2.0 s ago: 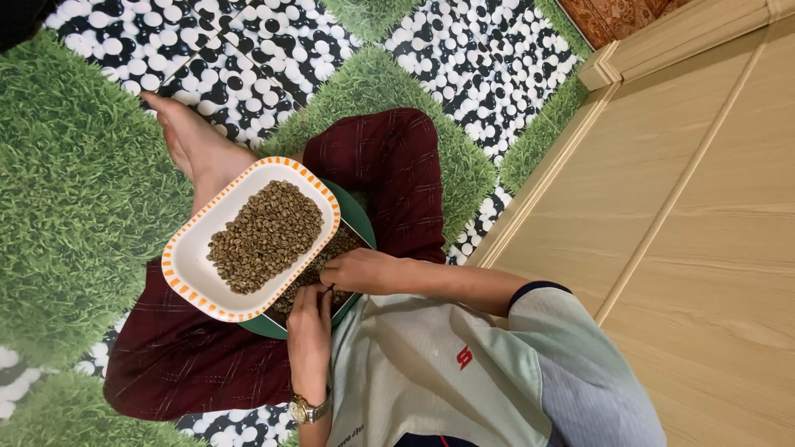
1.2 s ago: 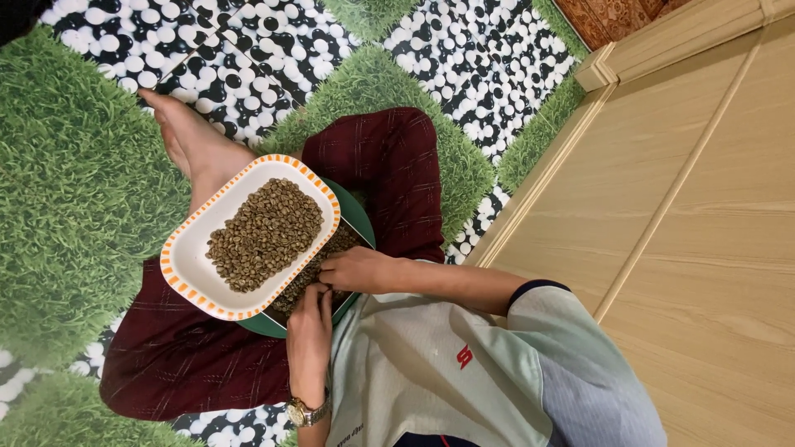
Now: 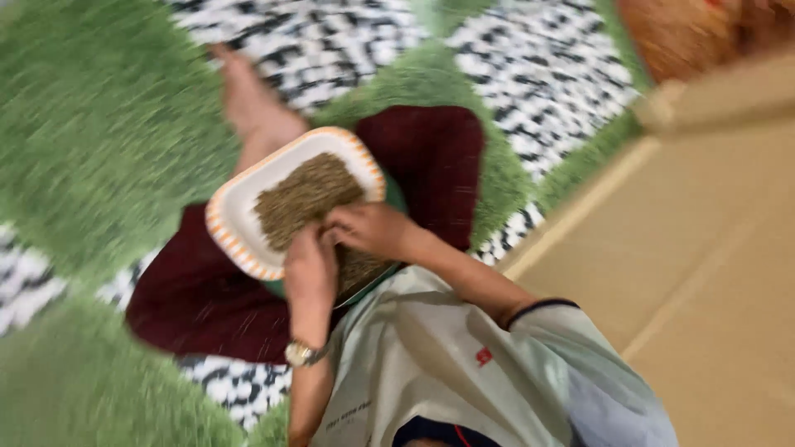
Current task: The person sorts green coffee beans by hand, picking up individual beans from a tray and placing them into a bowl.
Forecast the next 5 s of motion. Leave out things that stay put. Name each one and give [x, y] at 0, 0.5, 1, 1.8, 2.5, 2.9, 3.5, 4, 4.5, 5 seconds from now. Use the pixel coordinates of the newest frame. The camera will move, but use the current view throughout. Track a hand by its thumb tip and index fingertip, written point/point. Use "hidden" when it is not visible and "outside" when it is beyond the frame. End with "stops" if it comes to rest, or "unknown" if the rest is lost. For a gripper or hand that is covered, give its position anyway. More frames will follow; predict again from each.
left hand: [332, 233]/[318, 227] [337, 281]/[331, 275] [323, 293]/[320, 265] [332, 286]/[329, 269] [332, 283]/[328, 272] [327, 286]/[324, 281] [325, 288]/[324, 282] [332, 294]/[325, 288] [313, 288]/[305, 292] [301, 281]/[290, 286]
right hand: [337, 235]/[329, 224] [345, 273]/[341, 263] [341, 273]/[334, 259] [345, 273]/[346, 266] [345, 271]/[348, 266] [337, 277]/[339, 268] [335, 280]/[341, 269] [308, 244]/[318, 243] [267, 244]/[261, 231] [296, 273]/[299, 271]

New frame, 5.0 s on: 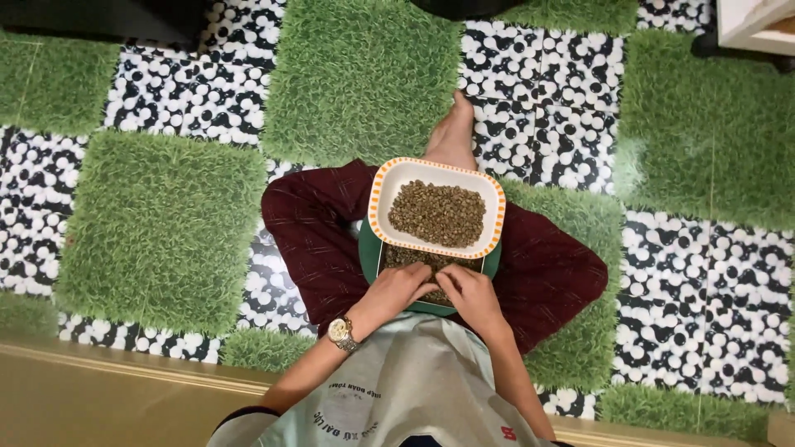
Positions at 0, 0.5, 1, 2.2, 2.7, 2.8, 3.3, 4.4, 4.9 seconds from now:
left hand: [435, 285]/[423, 281] [435, 239]/[430, 231] [403, 272]/[408, 254] [418, 267]/[419, 262] [420, 267]/[419, 268] [420, 266]/[420, 267] [424, 268]/[420, 272] [427, 233]/[426, 223] [408, 271]/[413, 247]
right hand: [439, 275]/[439, 277] [419, 285]/[422, 270] [429, 270]/[429, 250] [431, 266]/[429, 264] [430, 268]/[428, 263] [430, 268]/[427, 264] [431, 266]/[430, 265] [445, 249]/[450, 246] [428, 270]/[432, 250]

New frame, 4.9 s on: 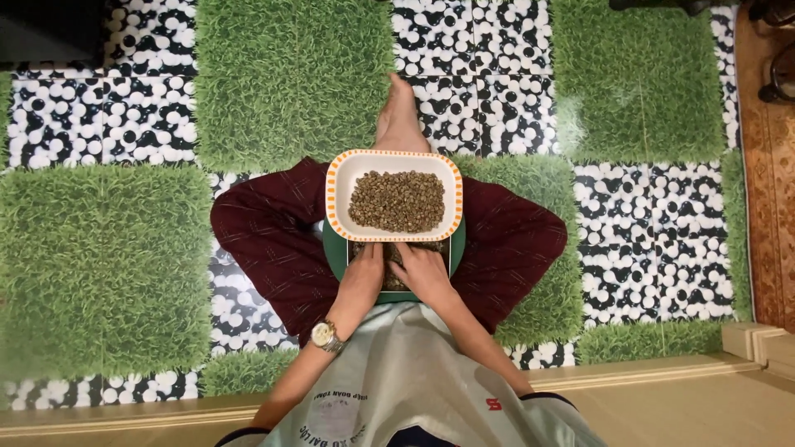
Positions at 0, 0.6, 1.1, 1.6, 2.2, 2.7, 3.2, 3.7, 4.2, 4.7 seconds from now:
left hand: [377, 265]/[377, 241] [378, 264]/[385, 242] [387, 266]/[390, 256] [381, 254]/[384, 248] [385, 245]/[389, 236] [389, 238]/[394, 222] [381, 267]/[385, 257] [375, 279]/[371, 265] [381, 270]/[377, 241] [380, 241]/[382, 218]
right hand: [396, 261]/[397, 240] [395, 257]/[398, 247] [404, 265]/[408, 261] [404, 246]/[408, 240] [404, 233]/[410, 233] [399, 231]/[407, 225] [394, 261]/[395, 255] [387, 276]/[384, 254] [390, 275]/[393, 243] [391, 255]/[389, 242]

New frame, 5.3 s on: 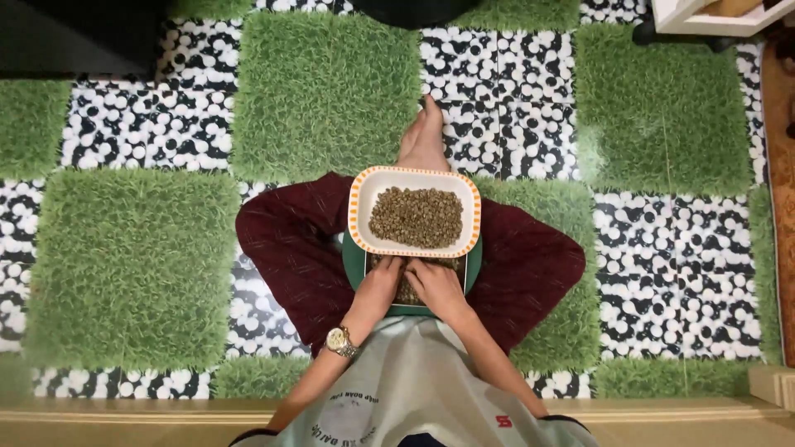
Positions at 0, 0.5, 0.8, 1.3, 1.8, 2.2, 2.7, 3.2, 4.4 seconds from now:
left hand: [393, 274]/[401, 256] [403, 273]/[403, 271] [407, 273]/[404, 274] [404, 272]/[408, 269] [407, 273]/[410, 271] [408, 272]/[410, 269] [408, 271]/[408, 270] [407, 270]/[408, 272] [427, 241]/[428, 235]
right hand: [409, 272]/[410, 269] [411, 270]/[411, 273] [412, 269]/[414, 275] [412, 269]/[416, 275] [416, 267]/[418, 275] [417, 267]/[418, 274] [416, 265]/[419, 275] [415, 266]/[419, 277] [429, 243]/[425, 232]

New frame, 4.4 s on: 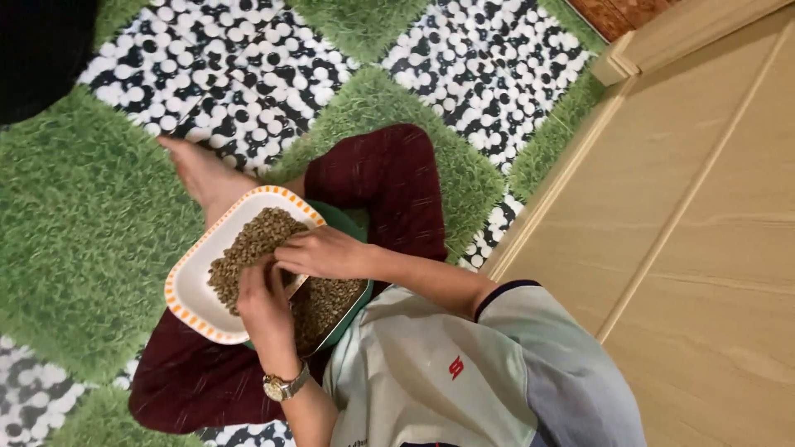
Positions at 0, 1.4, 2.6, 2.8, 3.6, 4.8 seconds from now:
left hand: [274, 263]/[270, 257] [318, 310]/[309, 302] [317, 305]/[299, 296] [316, 304]/[300, 293] [317, 304]/[310, 297] [320, 312]/[315, 303]
right hand: [283, 257]/[270, 252] [331, 299]/[325, 291] [327, 304]/[314, 280] [326, 303]/[310, 278] [326, 290]/[322, 283] [331, 300]/[330, 296]

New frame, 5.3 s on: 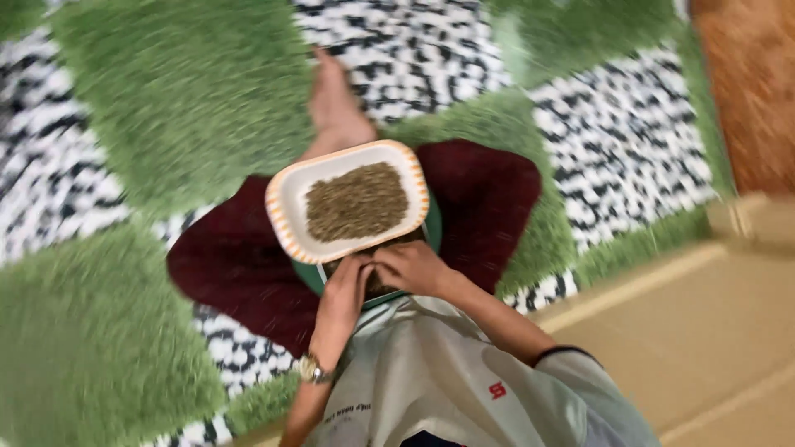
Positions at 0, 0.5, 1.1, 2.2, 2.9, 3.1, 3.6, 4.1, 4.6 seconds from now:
green coffee bean: [371, 263] [347, 241] hidden hidden hidden hidden hidden hidden hidden
left hand: [372, 265]/[372, 261] [345, 245]/[342, 242] [348, 261]/[342, 265] [357, 272]/[354, 263] [359, 271]/[358, 270] [359, 271]/[355, 272] [361, 270]/[356, 277] [360, 274]/[357, 280] [358, 276]/[359, 270]
right hand: [381, 262]/[370, 260] [354, 239]/[355, 240] [367, 274]/[369, 271] [363, 271]/[362, 267] [365, 269]/[365, 266] [362, 270]/[366, 267] [359, 266]/[367, 272] [362, 267]/[366, 275] [365, 271]/[367, 274]

